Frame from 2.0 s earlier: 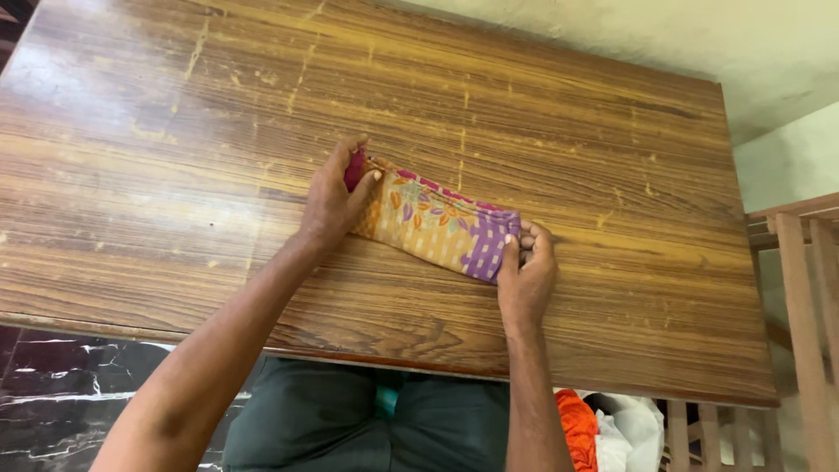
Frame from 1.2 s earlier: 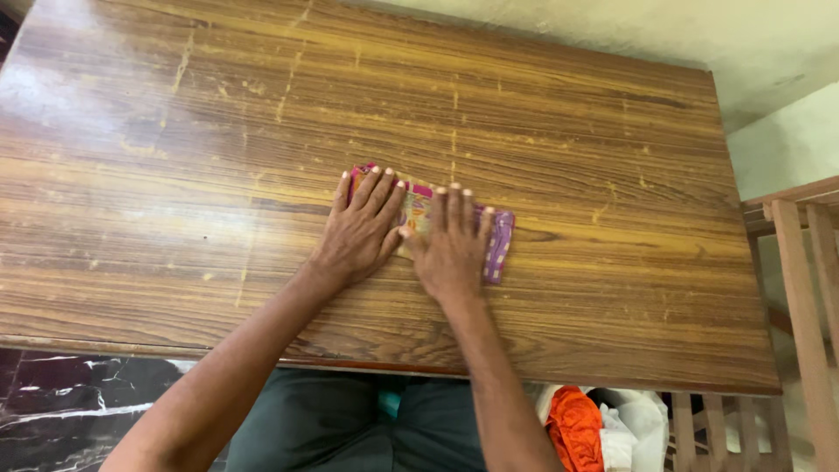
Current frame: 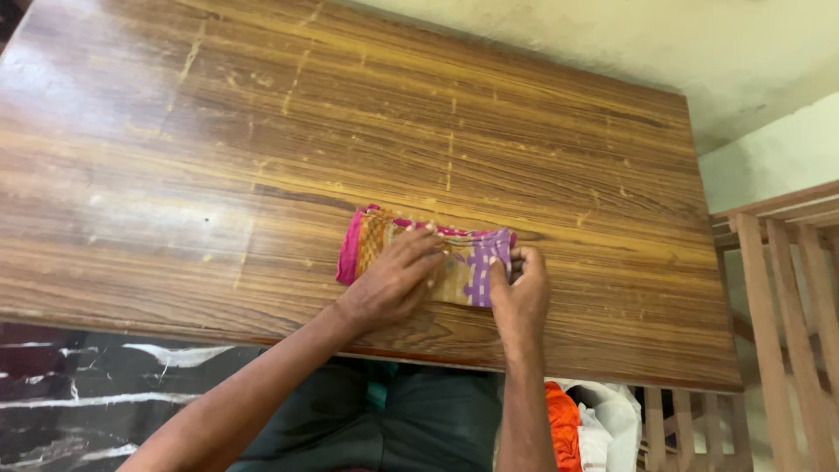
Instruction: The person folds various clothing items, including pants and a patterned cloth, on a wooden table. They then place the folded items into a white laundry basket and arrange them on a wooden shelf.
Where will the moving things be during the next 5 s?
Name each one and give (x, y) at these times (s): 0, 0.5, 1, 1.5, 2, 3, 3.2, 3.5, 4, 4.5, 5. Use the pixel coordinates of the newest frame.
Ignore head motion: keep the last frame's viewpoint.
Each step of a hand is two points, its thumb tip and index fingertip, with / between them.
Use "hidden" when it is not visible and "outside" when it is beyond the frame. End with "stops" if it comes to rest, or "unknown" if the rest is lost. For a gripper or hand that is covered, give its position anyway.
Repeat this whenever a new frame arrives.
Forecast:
patterned cloth with magenta border: (433, 260) (387, 242) (386, 250) (391, 246) (404, 260) (420, 274) (423, 290) (472, 294) (542, 328) (610, 367) (614, 370)
left hand: (426, 280)/(441, 253) (353, 251)/(354, 224) (380, 256)/(388, 218) (376, 265)/(381, 224) (387, 280)/(401, 245) (408, 270)/(403, 231) (412, 278)/(411, 252) (450, 280)/(448, 263) (522, 305)/(522, 292) (576, 329)/(577, 322) (578, 335)/(584, 320)
right hand: (493, 259)/(503, 253) (354, 250)/(381, 207) (385, 250)/(403, 212) (393, 289)/(409, 242) (427, 271)/(431, 245) (428, 284)/(457, 255) (434, 287)/(448, 274) (513, 303)/(502, 272) (546, 351)/(552, 323) (613, 385)/(621, 369) (617, 387)/(621, 370)

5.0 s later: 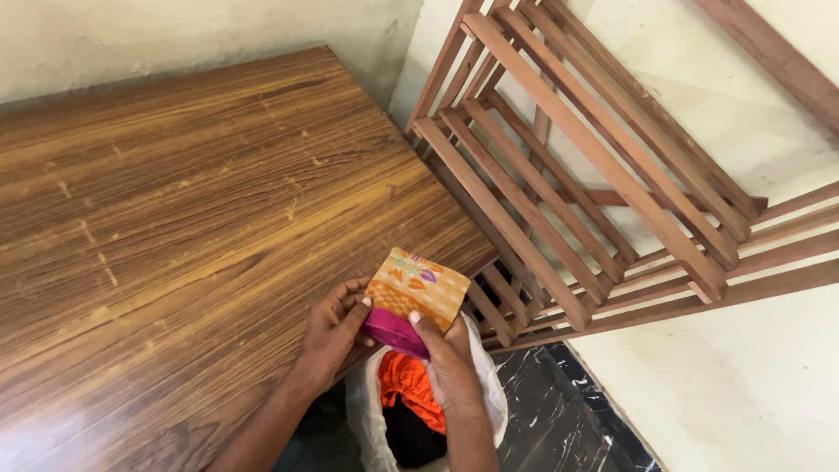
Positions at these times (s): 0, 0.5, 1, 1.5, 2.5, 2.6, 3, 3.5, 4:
patterned cloth with magenta border: (413, 302) (399, 307) (401, 315) (407, 311) (466, 225) (475, 199) (485, 130) (473, 119) (465, 136)
left hand: (368, 299)/(372, 280) (376, 310)/(375, 294) (372, 305)/(378, 309) (368, 300)/(384, 289) (421, 276)/(426, 257) (424, 270)/(429, 249) (431, 252)/(430, 232) (432, 253)/(429, 231) (430, 261)/(430, 242)
right hand: (415, 316)/(421, 296) (397, 328)/(403, 304) (399, 322)/(398, 309) (412, 318)/(415, 297) (473, 235)/(478, 223) (483, 211)/(490, 197) (494, 136)/(507, 124) (489, 134)/(522, 124) (443, 221)/(457, 202)

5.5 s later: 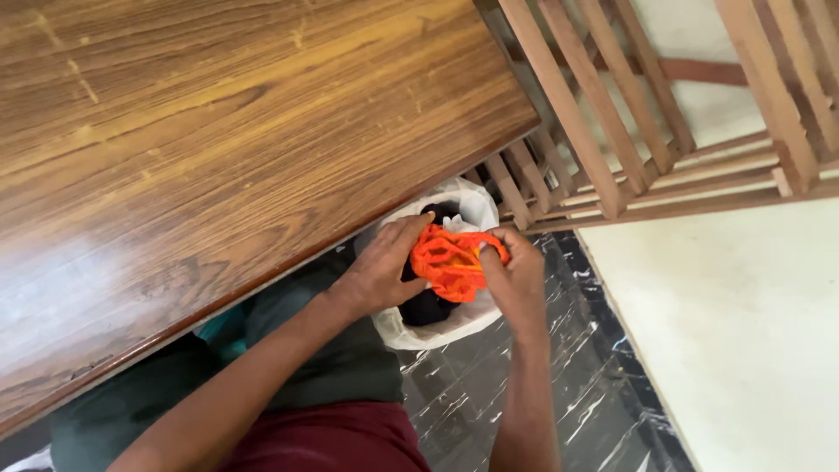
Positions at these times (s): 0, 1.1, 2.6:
small orange garment: (456, 262) (134, 256) (146, 250)
left hand: (425, 282)/(428, 215) (80, 326)/(65, 315) (155, 318)/(98, 277)
right hand: (483, 245)/(478, 242) (136, 201)/(126, 164) (189, 230)/(146, 217)

